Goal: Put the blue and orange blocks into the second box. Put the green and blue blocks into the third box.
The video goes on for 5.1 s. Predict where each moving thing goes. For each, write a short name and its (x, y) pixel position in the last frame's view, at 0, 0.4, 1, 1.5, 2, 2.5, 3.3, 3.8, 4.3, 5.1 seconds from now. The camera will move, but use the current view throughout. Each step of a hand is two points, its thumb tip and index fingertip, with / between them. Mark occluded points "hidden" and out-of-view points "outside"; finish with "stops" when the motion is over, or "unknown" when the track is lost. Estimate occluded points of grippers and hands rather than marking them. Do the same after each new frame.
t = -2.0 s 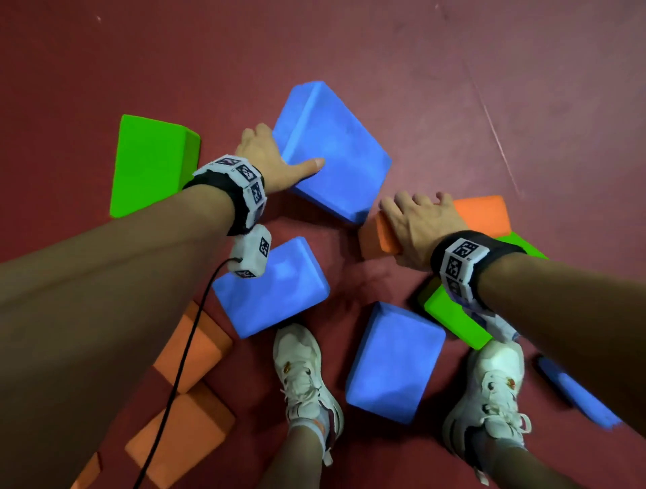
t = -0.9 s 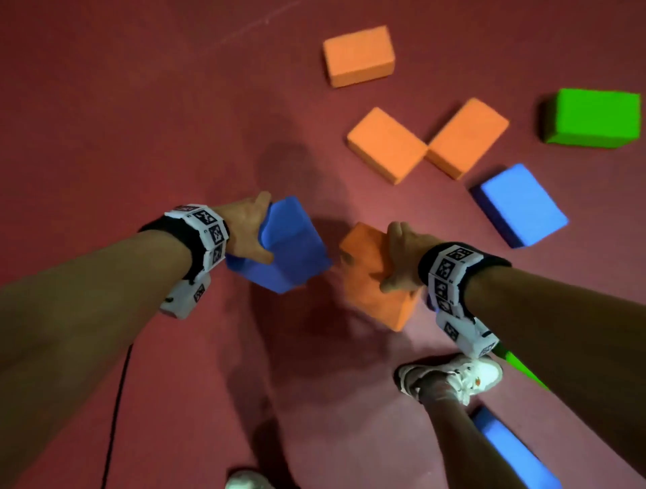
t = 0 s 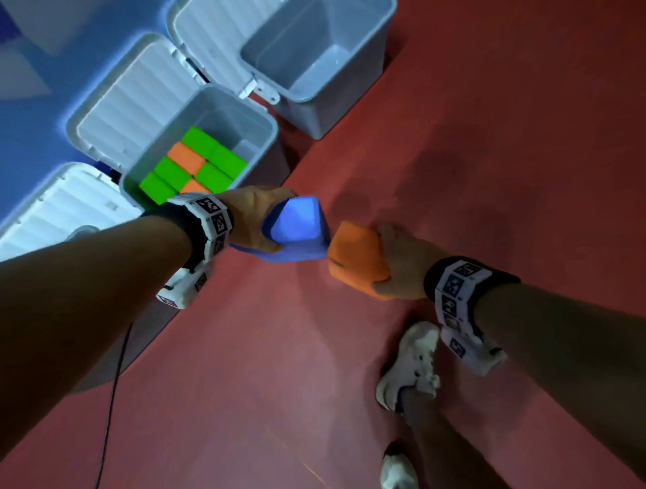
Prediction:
blue foam block: (291, 232) (236, 97) (218, 49) (181, 56) (200, 103) (221, 129) (225, 136) hidden hidden hidden
orange foam block: (359, 259) (299, 142) (263, 77) (211, 81) (225, 123) (240, 148) (245, 158) (245, 158) hidden hidden
left hand: (279, 252)/(291, 207) (223, 124)/(235, 90) (200, 64)/(229, 47) (173, 71)/(201, 56) (184, 112)/(212, 99) (214, 138)/(232, 125) (238, 121)/(241, 120) unknown
right hand: (379, 289)/(384, 247) (311, 169)/(322, 132) (268, 96)/(284, 65) (209, 97)/(225, 73) (221, 136)/(238, 110) (235, 157)/(253, 140) (250, 128)/(260, 126) (348, 138)/(351, 150) (618, 386)/(608, 390) outside

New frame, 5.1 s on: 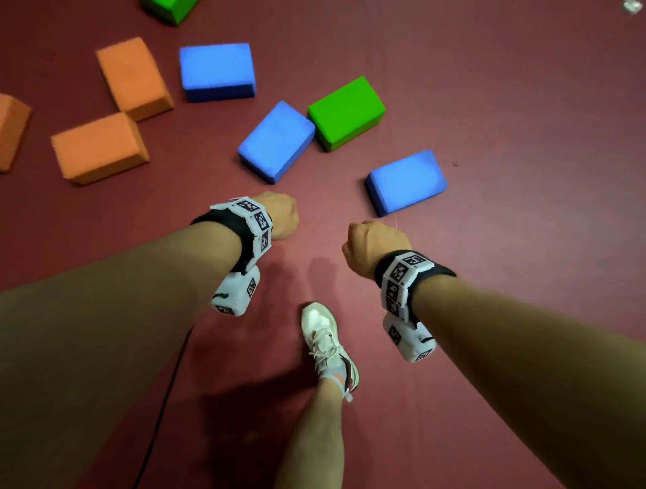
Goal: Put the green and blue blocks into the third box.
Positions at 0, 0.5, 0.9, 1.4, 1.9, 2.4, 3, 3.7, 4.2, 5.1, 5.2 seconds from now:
green foam block: (346, 113) (346, 113) (346, 113) (351, 114) (364, 142) (388, 150) (380, 119) (304, 150) (171, 337) outside outside
blue foam block: (406, 182) (406, 182) (406, 182) (406, 182) (386, 187) (381, 196) (419, 145) (365, 159) (224, 290) outside outside
left hand: (290, 213)/(287, 220) (343, 133)/(334, 138) (362, 100)/(354, 99) (352, 119)/(344, 87) (362, 136)/(341, 121) (391, 147)/(379, 131) (384, 114)/(370, 91) (303, 155)/(288, 128) (173, 338)/(141, 311) outside outside
right hand: (351, 242)/(357, 242) (396, 159)/(397, 151) (414, 143)/(417, 133) (410, 157)/(421, 143) (388, 172)/(416, 160) (386, 170)/(411, 168) (422, 141)/(438, 127) (364, 161)/(363, 131) (217, 302)/(202, 272) outside outside

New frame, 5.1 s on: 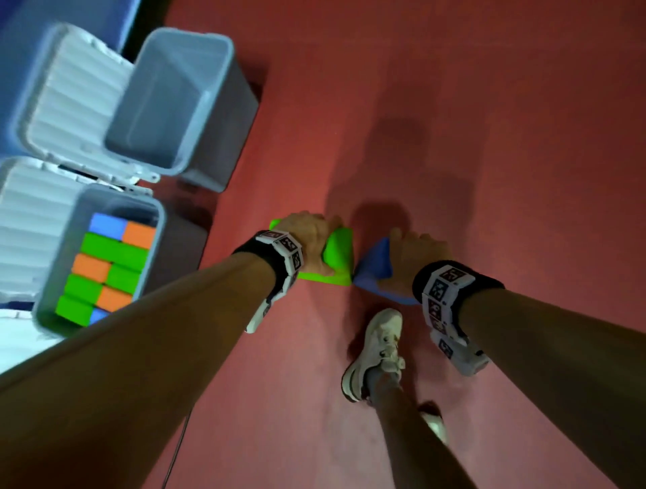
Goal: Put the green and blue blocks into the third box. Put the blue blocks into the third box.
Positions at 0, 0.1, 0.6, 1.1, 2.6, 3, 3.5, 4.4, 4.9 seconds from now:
green foam block: (331, 255) (306, 233) (237, 150) (95, 55) (128, 131) (127, 131) (113, 110) hidden hidden
blue foam block: (382, 270) (358, 251) (292, 177) (160, 81) (162, 153) (161, 151) (166, 140) hidden hidden
left hand: (339, 275)/(337, 230) (315, 256)/(315, 214) (251, 184)/(257, 150) (123, 91)/(136, 62) (152, 156)/(165, 143) (151, 155)/(164, 145) (170, 117)/(187, 118) (614, 290)/(601, 304) outside
right hand: (378, 283)/(397, 243) (358, 263)/(373, 224) (295, 191)/(311, 162) (161, 103)/(182, 73) (160, 165)/(175, 147) (162, 162)/(176, 141) (189, 118)/(193, 124) (633, 348)/(627, 355) outside

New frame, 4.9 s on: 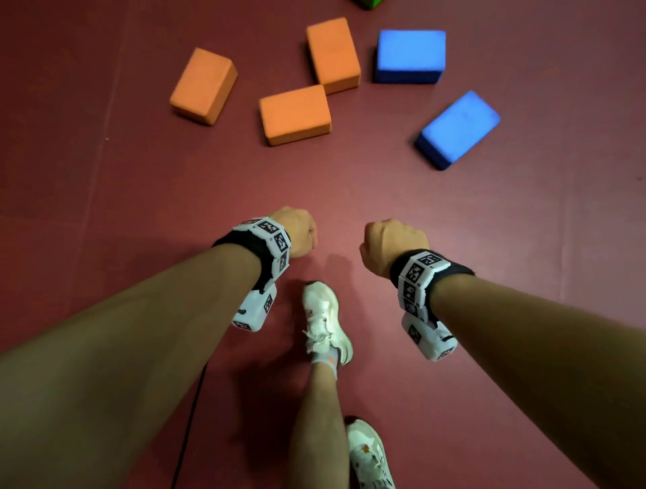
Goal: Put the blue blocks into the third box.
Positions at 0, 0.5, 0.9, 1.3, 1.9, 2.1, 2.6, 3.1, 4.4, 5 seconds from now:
blue foam block: (411, 55) (411, 55) (411, 55) (411, 55) (412, 63) (405, 69) (430, 61) (399, 9) outside outside
blue foam block: (457, 129) (457, 129) (457, 129) (457, 129) (455, 131) (447, 134) (452, 99) (454, 42) outside outside
left hand: (304, 236)/(315, 250) (327, 118)/(333, 128) (395, 57)/(396, 65) (445, 45)/(437, 32) (406, 69)/(411, 31) (407, 66)/(395, 40) (430, 48)/(434, 32) outside outside outside
right hand: (366, 245)/(374, 244) (391, 132)/(398, 137) (460, 74)/(462, 85) (486, 67)/(499, 69) (452, 114)/(479, 96) (448, 113)/(469, 108) (452, 80)/(476, 78) (454, 38)/outside outside outside

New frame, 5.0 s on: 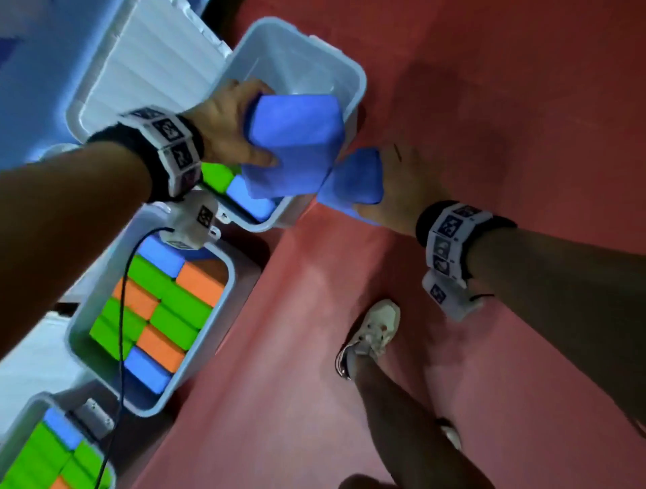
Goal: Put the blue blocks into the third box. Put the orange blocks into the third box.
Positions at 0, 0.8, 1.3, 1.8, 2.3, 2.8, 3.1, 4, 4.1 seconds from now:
blue foam block: (293, 143) (204, 66) (214, 133) (230, 156) (238, 157) hidden hidden hidden hidden
blue foam block: (355, 184) (258, 109) (247, 152) (253, 171) (261, 175) (272, 184) (272, 184) hidden hidden
left hand: (282, 169)/(273, 112) (187, 90)/(205, 51) (191, 142)/(215, 119) (235, 153)/(237, 142) (241, 149)/(241, 141) (286, 137)/(285, 136) (399, 175)/(388, 173) outside outside
right hand: (356, 203)/(377, 164) (253, 123)/(286, 89) (238, 167)/(262, 134) (243, 182)/(267, 159) (251, 178)/(274, 160) (297, 135)/(300, 145) (413, 184)/(409, 194) outside outside

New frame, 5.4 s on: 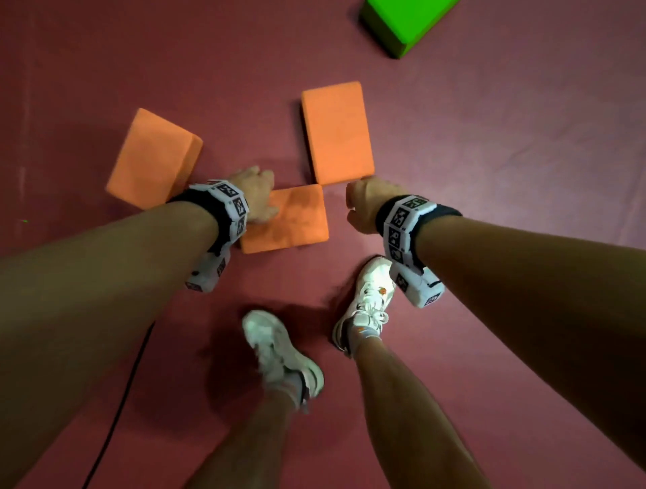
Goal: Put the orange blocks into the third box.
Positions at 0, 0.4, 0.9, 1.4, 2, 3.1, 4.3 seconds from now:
orange foam block: (286, 218) (286, 218) (284, 220) (282, 232) (263, 224) (76, 478) outside
orange foam block: (337, 132) (337, 132) (339, 136) (342, 152) (342, 182) (170, 350) outside
left hand: (278, 211)/(267, 189) (291, 214)/(269, 184) (282, 220)/(272, 190) (278, 229)/(270, 204) (264, 230)/(252, 198) outside/(28, 485) outside
right hand: (352, 216)/(353, 205) (335, 166)/(336, 126) (315, 145)/(313, 86) (321, 152)/(337, 101) (319, 182)/(335, 137) (150, 401)/(103, 366) outside

